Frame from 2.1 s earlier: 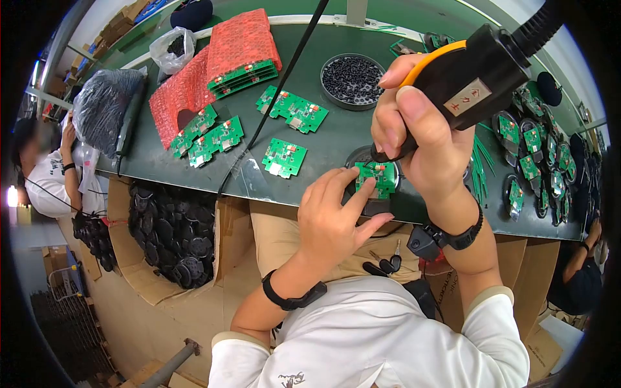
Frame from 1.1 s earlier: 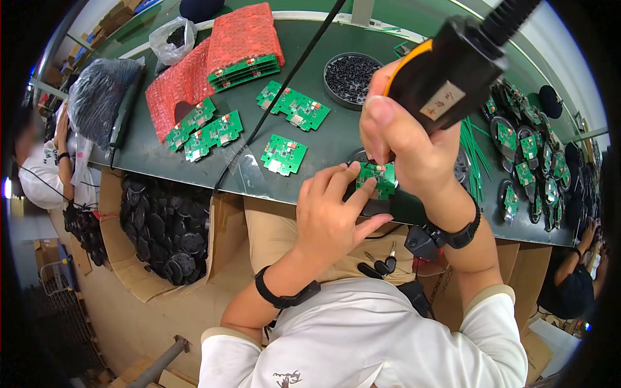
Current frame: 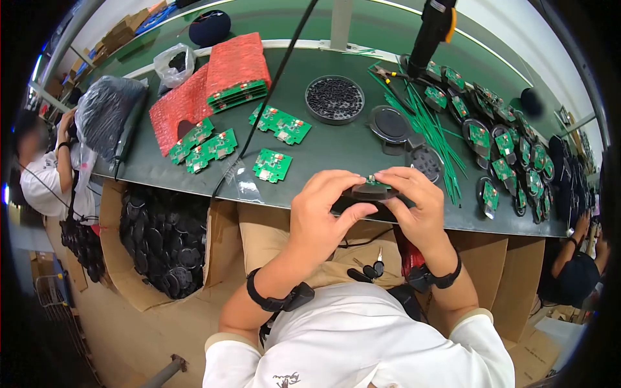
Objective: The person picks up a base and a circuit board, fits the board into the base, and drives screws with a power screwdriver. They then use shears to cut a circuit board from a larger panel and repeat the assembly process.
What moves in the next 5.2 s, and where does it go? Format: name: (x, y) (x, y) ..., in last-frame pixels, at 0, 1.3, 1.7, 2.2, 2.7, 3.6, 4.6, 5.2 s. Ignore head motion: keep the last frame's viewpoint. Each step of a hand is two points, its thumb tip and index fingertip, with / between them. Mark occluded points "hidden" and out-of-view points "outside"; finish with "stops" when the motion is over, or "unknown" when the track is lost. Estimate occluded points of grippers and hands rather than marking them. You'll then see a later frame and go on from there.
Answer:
black base with fitted circuit board: (371, 188) (544, 180) hidden hidden hidden hidden hidden hidden
green circuit board: (273, 166) (273, 166) (273, 166) (306, 179) (316, 182) (325, 191) (348, 182) (358, 178)
round black plastic base: (390, 126) (390, 126) (390, 126) (390, 126) (414, 119) (347, 164) (354, 193) (354, 193)
left hand: (362, 202)/(359, 180) (347, 183)/(341, 183) (310, 182)/(306, 172) (308, 198)/(294, 173) (320, 202)/(307, 176) (332, 144)/(330, 128) (347, 196)/(343, 150) (361, 205)/(355, 151)
right hand: (384, 198)/(379, 174) (538, 191)/(542, 190) (504, 145)/(507, 135) (413, 153)/(415, 136) (413, 121)/(412, 108) (389, 140)/(390, 125) (367, 198)/(361, 182) (371, 176)/(367, 163)

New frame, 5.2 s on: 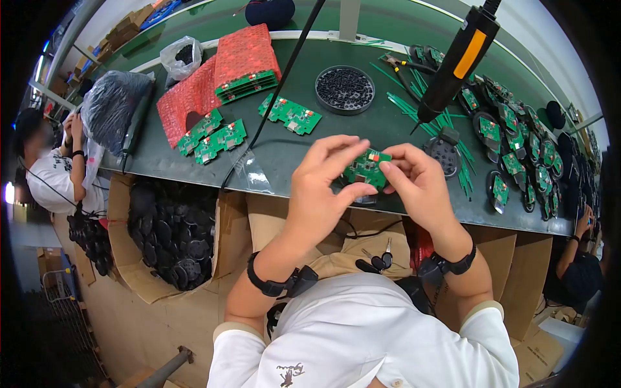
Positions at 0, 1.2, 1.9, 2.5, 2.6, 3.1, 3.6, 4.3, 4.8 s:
green circuit board: (369, 169) (367, 181) (372, 153) (371, 152) (371, 152) (372, 153) (372, 154) (367, 172) (364, 185)
round black plastic base: (364, 184) (366, 180) (373, 162) (371, 161) (372, 161) (374, 161) (372, 165) (370, 167) (363, 184)
left hand: (372, 195)/(366, 141) (355, 208)/(356, 183) (362, 167)/(363, 150) (364, 164)/(363, 144) (364, 164)/(363, 144) (366, 163)/(365, 147) (366, 165)/(366, 150) (369, 172)/(369, 153) (358, 209)/(364, 189)
right hand: (382, 167)/(378, 153) (381, 192)/(377, 166) (381, 172)/(381, 151) (379, 171)/(379, 151) (379, 171)/(379, 151) (382, 171)/(380, 151) (381, 174)/(380, 153) (383, 175)/(381, 156) (383, 210)/(377, 183)

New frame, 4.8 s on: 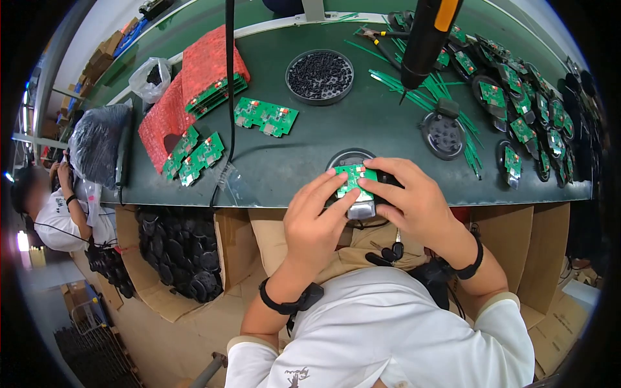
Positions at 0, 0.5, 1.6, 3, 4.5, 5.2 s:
black and orange power screwdriver: (429, 34) (429, 34) (405, 19) (419, 51) (412, 66) (410, 65)
left hand: (353, 209)/(354, 189) (366, 219)/(359, 188) (313, 98)/(310, 96) (335, 171)/(335, 158) (371, 215)/(351, 181) (367, 216)/(352, 177)
right hand: (380, 207)/(367, 181) (367, 174)/(362, 158) (383, 35)/outside (328, 78)/(331, 59) (321, 99)/(326, 62) (316, 102)/(317, 75)

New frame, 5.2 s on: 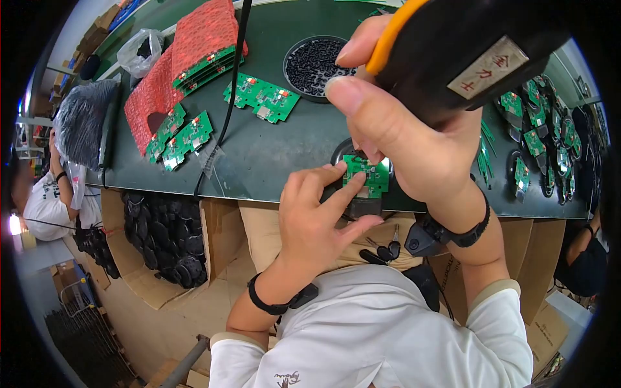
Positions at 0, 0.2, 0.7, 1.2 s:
black and orange power screwdriver: (456, 58) (452, 58) (436, 77) (497, 34)
right hand: (341, 86)/(346, 48) (334, 99)/(335, 56) (318, 132)/(329, 98) (419, 29)/outside

